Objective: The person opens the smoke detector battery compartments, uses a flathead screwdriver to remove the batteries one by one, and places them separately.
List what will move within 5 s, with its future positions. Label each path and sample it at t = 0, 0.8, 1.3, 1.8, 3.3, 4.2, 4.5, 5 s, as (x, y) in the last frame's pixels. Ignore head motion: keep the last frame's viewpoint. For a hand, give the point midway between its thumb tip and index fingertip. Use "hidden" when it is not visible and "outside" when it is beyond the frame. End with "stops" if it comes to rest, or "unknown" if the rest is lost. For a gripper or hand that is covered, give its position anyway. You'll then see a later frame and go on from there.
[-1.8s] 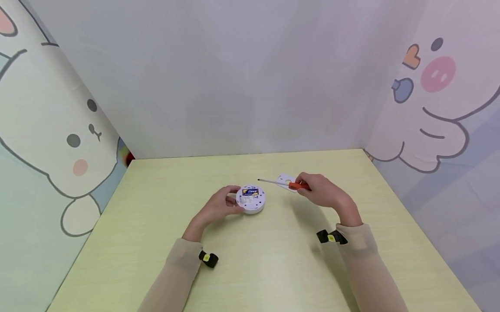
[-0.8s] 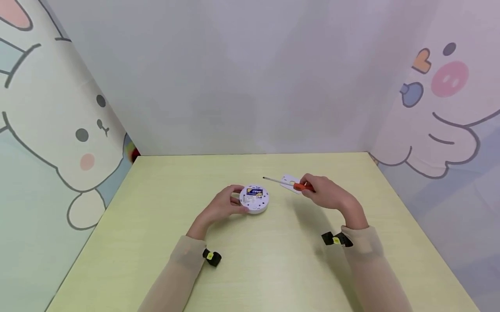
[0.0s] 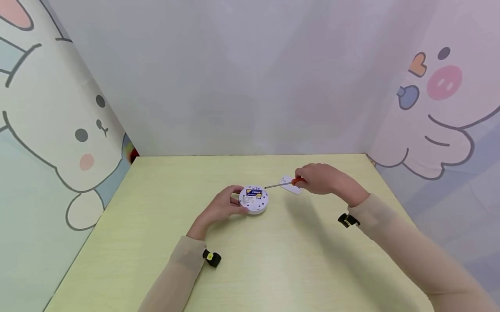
orange-handled screwdriver: (290, 183) (282, 185) (280, 184) (274, 183) (283, 185) (287, 192) (288, 194) (288, 196)
right hand: (301, 187) (295, 185) (291, 184) (283, 182) (294, 187) (298, 197) (298, 200) (297, 204)

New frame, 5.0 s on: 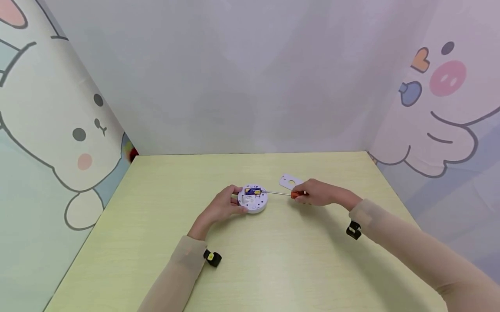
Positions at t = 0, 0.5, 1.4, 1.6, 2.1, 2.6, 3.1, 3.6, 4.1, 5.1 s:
orange-handled screwdriver: (288, 195) (288, 197) (289, 197) (289, 197) (290, 198) (292, 198) (296, 198) (300, 184) (295, 179) (290, 179)
right hand: (298, 203) (297, 206) (295, 205) (296, 206) (297, 206) (299, 206) (304, 205) (309, 191) (305, 187) (298, 187)

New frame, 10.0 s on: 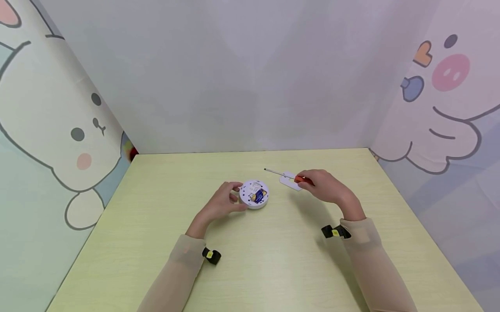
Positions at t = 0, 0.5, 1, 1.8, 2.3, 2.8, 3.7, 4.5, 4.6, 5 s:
orange-handled screwdriver: (292, 178) (292, 178) (291, 178) (293, 178) (293, 180) (292, 182) (288, 190) (282, 190) (282, 190) (278, 190)

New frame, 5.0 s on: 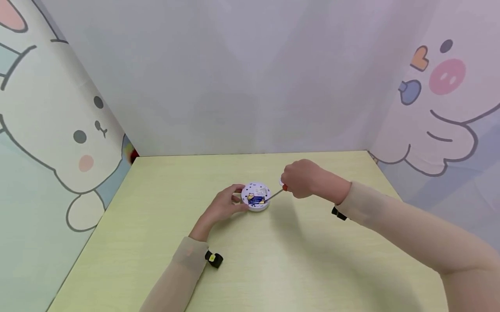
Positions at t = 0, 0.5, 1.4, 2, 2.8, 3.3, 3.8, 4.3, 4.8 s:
orange-handled screwdriver: (279, 192) (275, 193) (278, 191) (284, 192) (290, 196) (290, 198) stops
right hand: (295, 189) (290, 189) (293, 188) (298, 193) (305, 201) (305, 204) (302, 208) stops

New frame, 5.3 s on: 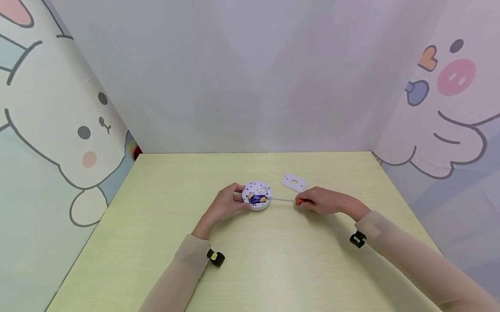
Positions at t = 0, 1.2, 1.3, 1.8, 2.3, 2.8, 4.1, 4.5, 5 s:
orange-handled screwdriver: (292, 201) (294, 201) (295, 201) (300, 199) (313, 180) (322, 169) (315, 172) (315, 172) (310, 170)
right hand: (303, 210) (304, 209) (305, 209) (309, 206) (322, 187) (330, 175) (326, 178) (325, 173) (310, 167)

